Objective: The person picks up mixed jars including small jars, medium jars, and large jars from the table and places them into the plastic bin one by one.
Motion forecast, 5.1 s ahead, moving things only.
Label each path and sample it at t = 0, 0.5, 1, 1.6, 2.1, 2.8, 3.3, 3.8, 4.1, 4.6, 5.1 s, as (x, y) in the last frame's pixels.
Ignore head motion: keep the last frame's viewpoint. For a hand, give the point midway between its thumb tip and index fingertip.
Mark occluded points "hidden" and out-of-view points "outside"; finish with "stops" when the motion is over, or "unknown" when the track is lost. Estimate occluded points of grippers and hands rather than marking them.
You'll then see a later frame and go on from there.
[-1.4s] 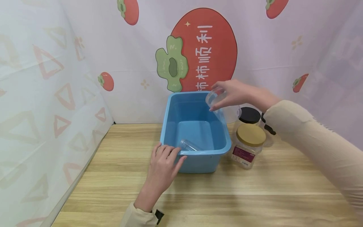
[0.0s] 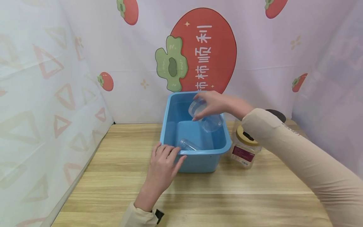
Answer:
clear jar with clear lid: (205, 115) (204, 118) (186, 127) stops
large clear jar with black lid: (276, 119) (276, 119) (276, 119) (276, 119) (276, 119) (276, 119) (276, 119) (276, 119) (276, 119) (276, 119) (270, 126)
right hand: (194, 109) (192, 112) (201, 108) (224, 102) (240, 99) (255, 98) (264, 102) (271, 106) (274, 108) (276, 112) (274, 114)

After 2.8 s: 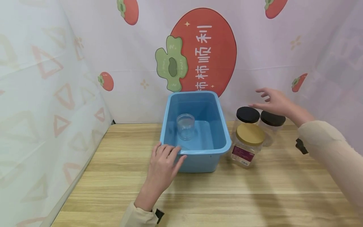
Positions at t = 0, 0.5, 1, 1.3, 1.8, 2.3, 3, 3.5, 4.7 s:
right hand: (254, 98) (264, 102) (271, 106) (274, 108) (275, 112) (274, 114) (272, 114) stops

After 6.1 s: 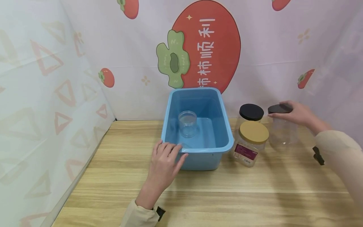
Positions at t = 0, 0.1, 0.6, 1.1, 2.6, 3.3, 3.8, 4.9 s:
large clear jar with black lid: (282, 126) (283, 126) (286, 123) (287, 118) (284, 105) (282, 100) (277, 96) (274, 90)
right hand: (279, 109) (280, 108) (282, 105) (283, 101) (277, 89) (272, 84) (268, 81) (262, 73)

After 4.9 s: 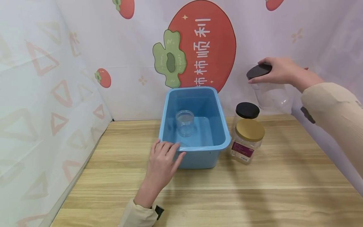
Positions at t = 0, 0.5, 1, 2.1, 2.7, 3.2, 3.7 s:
large clear jar with black lid: (269, 88) (264, 86) (259, 84) (246, 82) (237, 83) (231, 84) (225, 85)
right hand: (257, 71) (252, 70) (247, 69) (232, 68) (222, 69) (216, 70) (210, 72)

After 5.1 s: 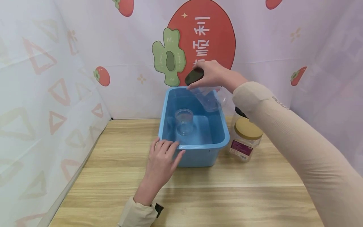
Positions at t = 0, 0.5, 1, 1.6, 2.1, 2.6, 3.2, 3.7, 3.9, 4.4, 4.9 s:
large clear jar with black lid: (206, 90) (203, 94) (199, 98) (197, 105) (194, 110) (199, 138) stops
right hand: (191, 79) (188, 83) (183, 90) (182, 96) (180, 100) (182, 98) (198, 94) (205, 94) (210, 94) (220, 99) (229, 104)

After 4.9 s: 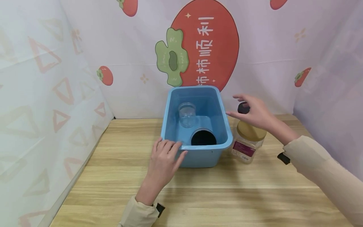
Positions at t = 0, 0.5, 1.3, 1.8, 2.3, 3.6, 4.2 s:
right hand: (232, 105) (237, 111) (245, 119) (248, 124) (249, 127) stops

